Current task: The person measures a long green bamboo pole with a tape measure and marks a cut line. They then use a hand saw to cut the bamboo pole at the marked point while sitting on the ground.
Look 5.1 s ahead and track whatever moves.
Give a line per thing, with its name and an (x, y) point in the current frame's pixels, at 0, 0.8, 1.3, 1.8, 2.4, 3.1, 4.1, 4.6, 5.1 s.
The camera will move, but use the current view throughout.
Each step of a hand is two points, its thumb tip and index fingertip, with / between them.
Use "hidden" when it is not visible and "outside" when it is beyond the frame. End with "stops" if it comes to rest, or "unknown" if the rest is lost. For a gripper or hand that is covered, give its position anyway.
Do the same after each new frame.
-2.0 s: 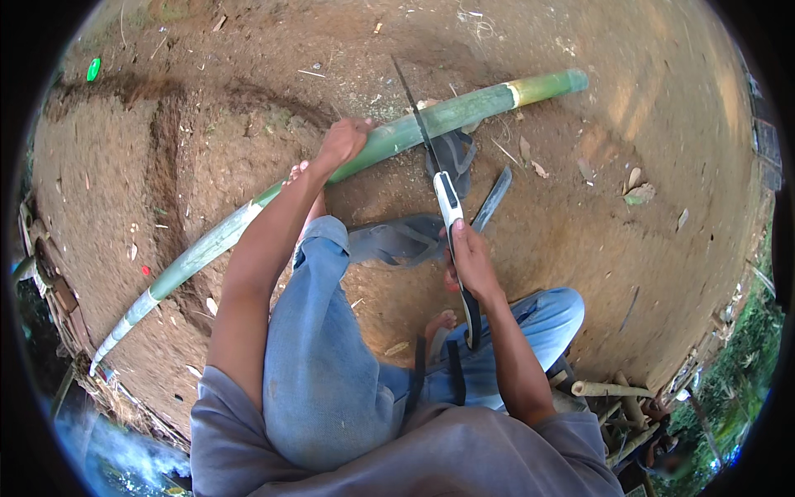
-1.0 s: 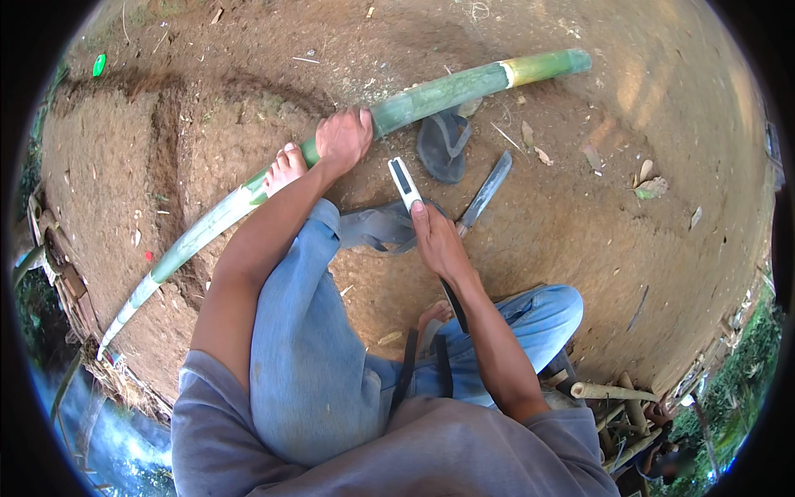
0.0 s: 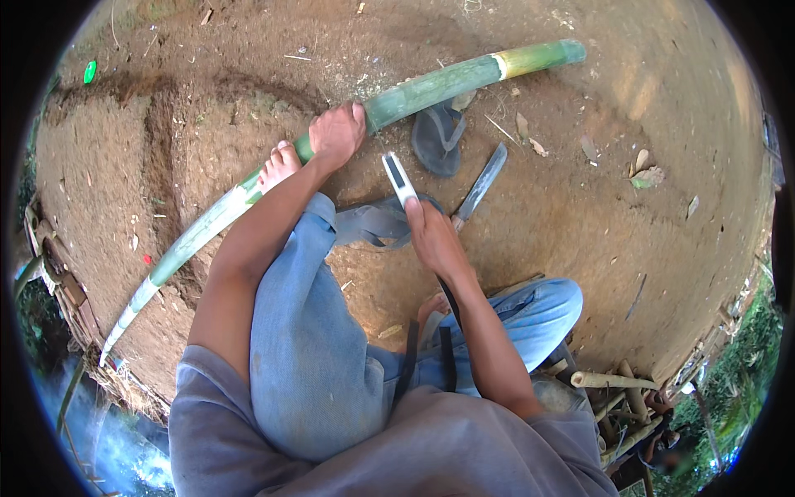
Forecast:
long green bamboo pole: (376, 113) (368, 114) (359, 117) (362, 116) (370, 112) (362, 114) (371, 105) (365, 108) (363, 112)
hand saw with white and black handle: (399, 178) (392, 152) (406, 183) (430, 233) (401, 148) (430, 230) (394, 131) (393, 141) (417, 196)
left hand: (358, 104)/(349, 115) (362, 120)/(347, 106) (360, 138)/(344, 114) (360, 139)/(343, 117) (365, 134)/(351, 113) (358, 137)/(346, 117) stops
right hand: (413, 203)/(418, 223) (412, 180)/(416, 205) (418, 201)/(422, 231) (436, 242)/(434, 266) (418, 182)/(419, 212) (434, 234)/(431, 263) (409, 165)/(411, 197) (410, 164)/(408, 199) (423, 213)/(424, 243)

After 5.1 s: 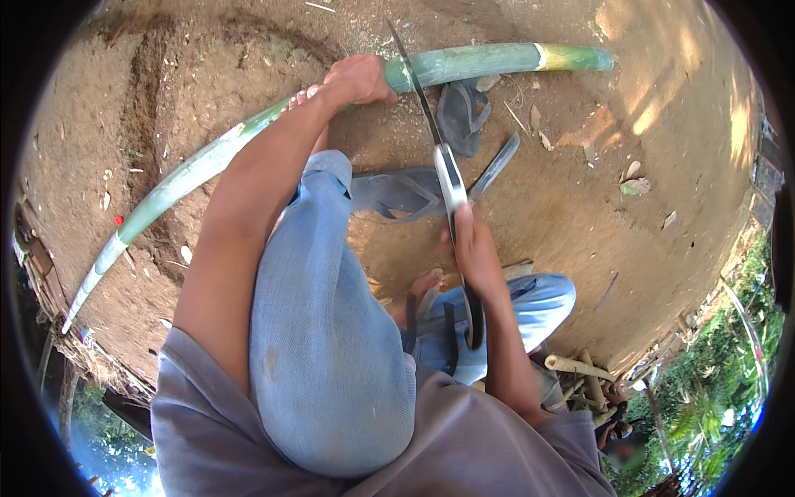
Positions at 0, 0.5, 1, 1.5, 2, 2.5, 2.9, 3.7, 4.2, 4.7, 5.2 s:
long green bamboo pole: (395, 76) (398, 77) (391, 77) (400, 89) (405, 85) (410, 83) (410, 81) (412, 81) (418, 82) (417, 84) (409, 82)
hand saw with white and black handle: (450, 175) (522, 139) (486, 157) (486, 164) (471, 161) (432, 158) (437, 159) (444, 173) (431, 144) (446, 185) (436, 141)
left hand: (387, 99)/(377, 76) (391, 101)/(377, 77) (389, 104)/(385, 69) (392, 109)/(381, 77) (396, 82)/(380, 79) (398, 73)/(375, 81) (398, 71)/(372, 81) (398, 73)/(380, 77) stops
right hand: (458, 194)/(447, 222) (527, 170)/(494, 200) (496, 182)/(472, 205) (498, 189)/(472, 210) (478, 190)/(458, 206) (444, 184)/(443, 197) (451, 185)/(447, 200) (454, 192)/(450, 211) (444, 175)/(437, 191) (453, 195)/(445, 211) (451, 171)/(441, 193)

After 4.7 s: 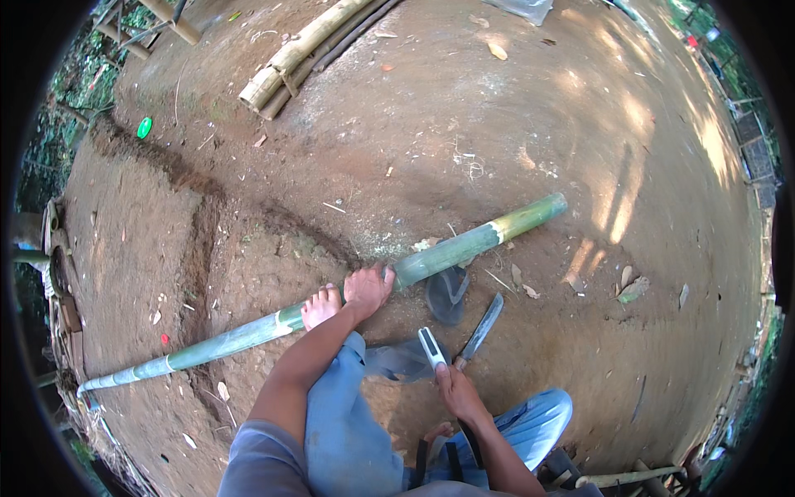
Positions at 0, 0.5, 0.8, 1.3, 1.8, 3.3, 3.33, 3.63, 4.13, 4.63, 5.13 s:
long green bamboo pole: (404, 272) (398, 271) (394, 275) (390, 276) stops
hand saw with white and black handle: (431, 348) (420, 315) (421, 311) (427, 329) (444, 364) (422, 312) (427, 330) (413, 289) (427, 329) (447, 264) (446, 317)
left hand: (389, 269)/(381, 265) (389, 271)/(378, 269) (390, 293)/(380, 268) (387, 295)/(375, 272) (384, 293)/(375, 272) (382, 288)/(379, 270) (381, 289)/(377, 272) (386, 288)/(380, 271) (380, 288)/(378, 271) (383, 288)/(377, 270) (387, 291)/(375, 262)
right hand: (435, 355)/(436, 369) (431, 337)/(432, 355) (431, 334)/(432, 352) (437, 342)/(438, 365) (445, 369)/(444, 388) (433, 329)/(432, 351) (438, 345)/(436, 367) (429, 315)/(429, 339) (436, 343)/(437, 365) (454, 287)/(443, 317) (454, 335)/(450, 356)

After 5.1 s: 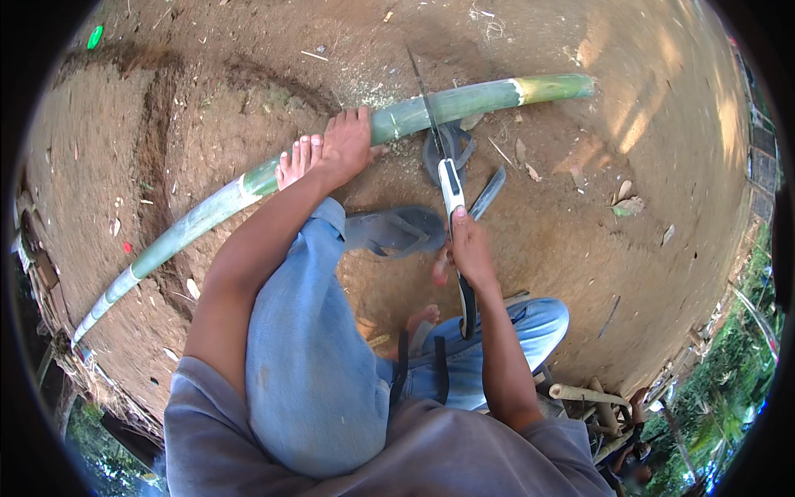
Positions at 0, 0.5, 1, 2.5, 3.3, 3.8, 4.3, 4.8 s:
long green bamboo pole: (381, 125) (388, 127) (396, 122) (402, 117) (400, 117) (387, 122) (384, 118) (387, 115)
hand saw with white and black handle: (451, 186) (453, 185) (455, 182) (423, 168) (423, 185) (423, 169) (440, 208) (434, 187)
left hand: (377, 149)/(366, 114) (379, 148)/(373, 125) (382, 140)/(375, 118) (389, 108)/(370, 119) (387, 109)/(369, 117) (385, 142)/(367, 117) stops
right hand: (461, 209)/(450, 234) (464, 209)/(450, 232) (465, 205)/(451, 229) (437, 194)/(432, 212) (438, 205)/(432, 225) (438, 197)/(433, 221) (446, 219)/(442, 241) (440, 197)/(438, 218)

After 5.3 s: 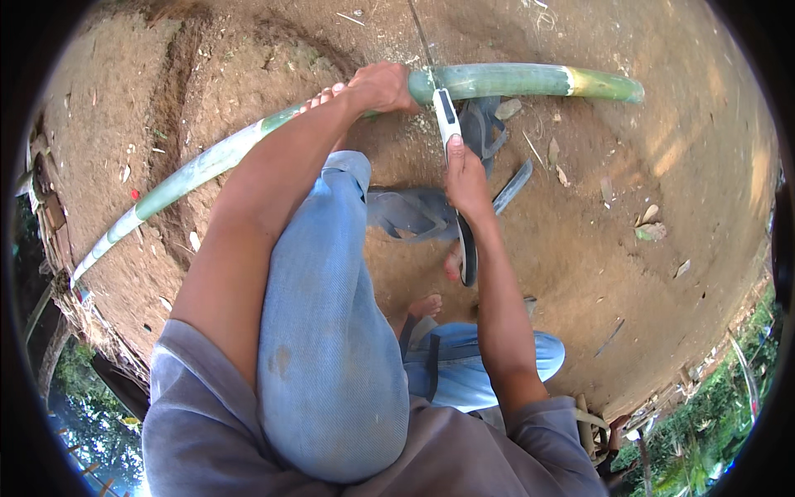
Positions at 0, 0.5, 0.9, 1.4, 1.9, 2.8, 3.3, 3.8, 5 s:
hand saw with white and black handle: (446, 116) (443, 150) (442, 145) (450, 118) (459, 152) (445, 121) (458, 187) (452, 170) (458, 185)
right hand: (454, 151)/(448, 172) (455, 187)/(449, 210) (452, 186)/(445, 199) (460, 143)/(447, 174) (470, 179)/(460, 206) (457, 157)/(448, 188) (459, 202)/(449, 225) (462, 195)/(449, 217) (469, 216)/(455, 241)

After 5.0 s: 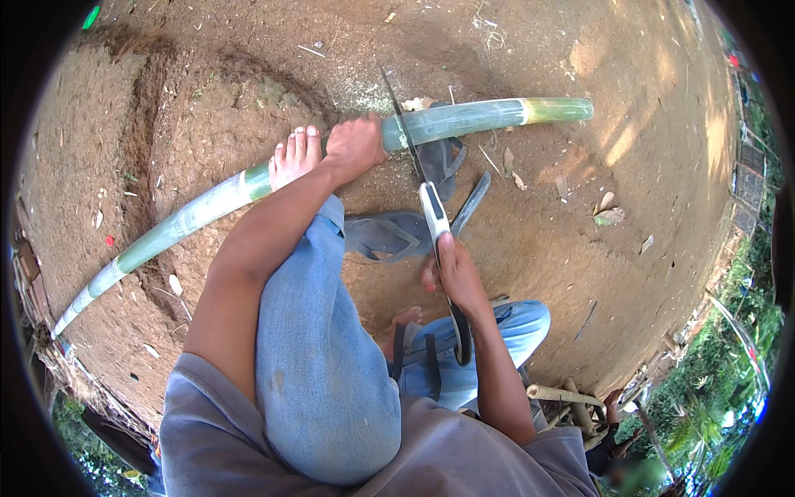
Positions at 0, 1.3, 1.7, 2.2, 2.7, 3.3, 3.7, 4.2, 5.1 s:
hand saw with white and black handle: (435, 210) (421, 209) (419, 200) (414, 158) (413, 151) (430, 199) (440, 224) (446, 218) (419, 159)
left hand: (381, 152)/(368, 128) (387, 119)/(363, 125) (375, 118)/(362, 124) (384, 112)/(368, 124) (377, 114)/(363, 119) (382, 157)/(368, 127) stops
right hand: (447, 237)/(435, 260) (431, 228)/(424, 236) (430, 213)/(425, 229) (425, 196)/(419, 202) (422, 176)/(414, 193) (443, 222)/(429, 247) (453, 246)/(436, 272) (461, 245)/(450, 279) (442, 171)/(430, 212)

